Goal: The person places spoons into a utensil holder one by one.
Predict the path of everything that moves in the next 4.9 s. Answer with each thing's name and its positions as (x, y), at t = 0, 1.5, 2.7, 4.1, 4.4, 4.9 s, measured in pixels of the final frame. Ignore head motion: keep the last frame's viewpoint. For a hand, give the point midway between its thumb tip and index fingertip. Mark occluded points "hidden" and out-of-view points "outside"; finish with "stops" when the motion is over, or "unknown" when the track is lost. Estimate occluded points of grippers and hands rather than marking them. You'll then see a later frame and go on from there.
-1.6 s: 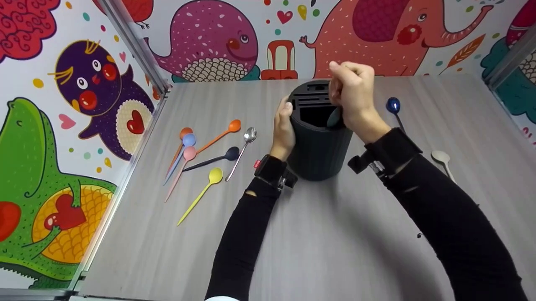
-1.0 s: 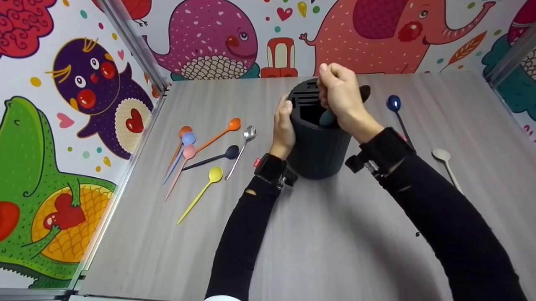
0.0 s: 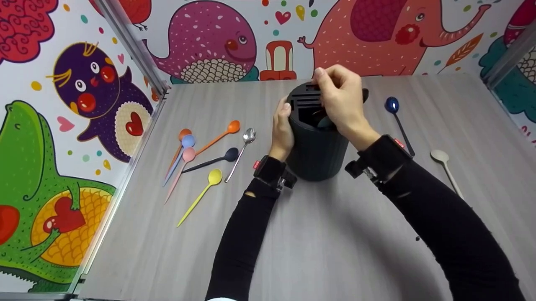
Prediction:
right hand: (315, 80) (407, 117) (432, 143) (439, 144) (432, 139) (421, 142)

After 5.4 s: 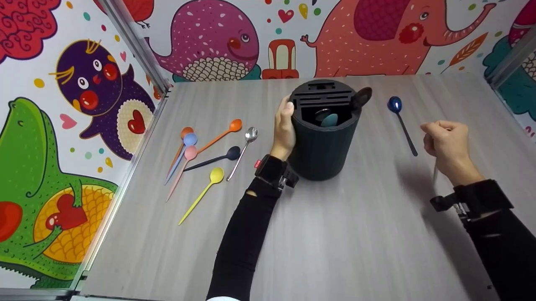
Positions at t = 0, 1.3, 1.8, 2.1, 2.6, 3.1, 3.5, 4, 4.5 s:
off-white plastic spoon: (435, 170) (404, 134) (400, 111) (394, 101) (382, 86) (356, 105) (348, 116) (356, 103) hidden
right hand: (426, 138) (413, 104) (416, 78) (417, 64) (400, 51) (360, 77) (346, 95) (335, 106) (334, 105)

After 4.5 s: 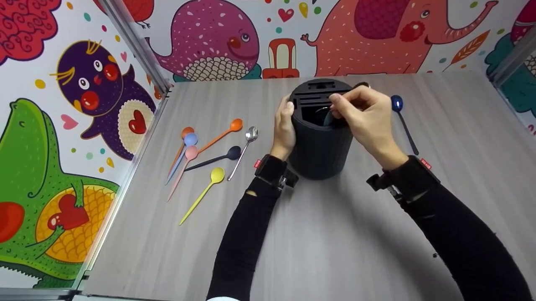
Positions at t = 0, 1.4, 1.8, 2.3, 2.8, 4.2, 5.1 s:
right hand: (334, 105) (397, 58) (410, 64) (407, 92) (392, 120) (401, 120) (400, 130)

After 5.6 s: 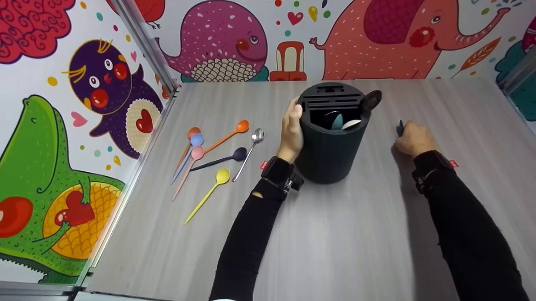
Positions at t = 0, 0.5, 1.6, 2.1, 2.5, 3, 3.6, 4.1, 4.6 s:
metallic blue spoon: (401, 132) (395, 136) (401, 130) (409, 108) (412, 85) (403, 62) (370, 74) (358, 81) (354, 82)
right hand: (405, 139) (392, 139) (397, 112) (407, 90) (414, 64) (413, 37) (369, 57) (351, 76) (338, 78)

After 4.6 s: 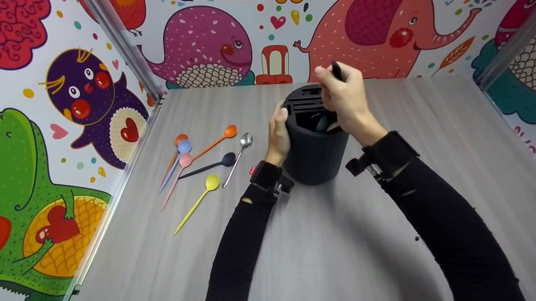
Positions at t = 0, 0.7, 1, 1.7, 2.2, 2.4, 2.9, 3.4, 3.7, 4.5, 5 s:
metallic blue spoon: (337, 84) hidden hidden (340, 106) stops
left hand: (287, 108) (288, 108) (288, 108) (288, 108) (288, 108) (288, 108) (289, 108) (289, 108) (288, 109) (264, 96) (243, 113)
right hand: (321, 80) (315, 89) (311, 89) (363, 47) (357, 81) (344, 91) stops

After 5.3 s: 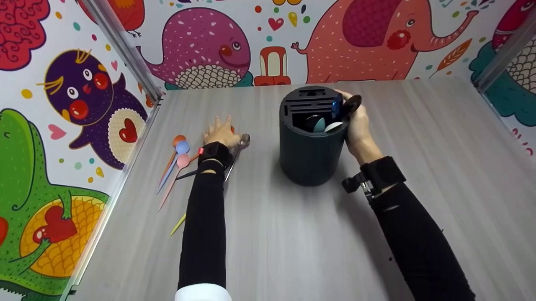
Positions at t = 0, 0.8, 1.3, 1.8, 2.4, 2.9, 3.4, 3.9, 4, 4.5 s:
bright orange plastic spoon: (195, 157) (202, 156) (202, 155) (220, 147) (257, 110) (260, 118) (276, 95) (288, 105) (291, 108) hidden
left hand: (236, 130) (234, 142) (240, 138) (251, 134) (262, 113) (258, 88) (266, 60) (281, 72) (284, 74) (301, 90)

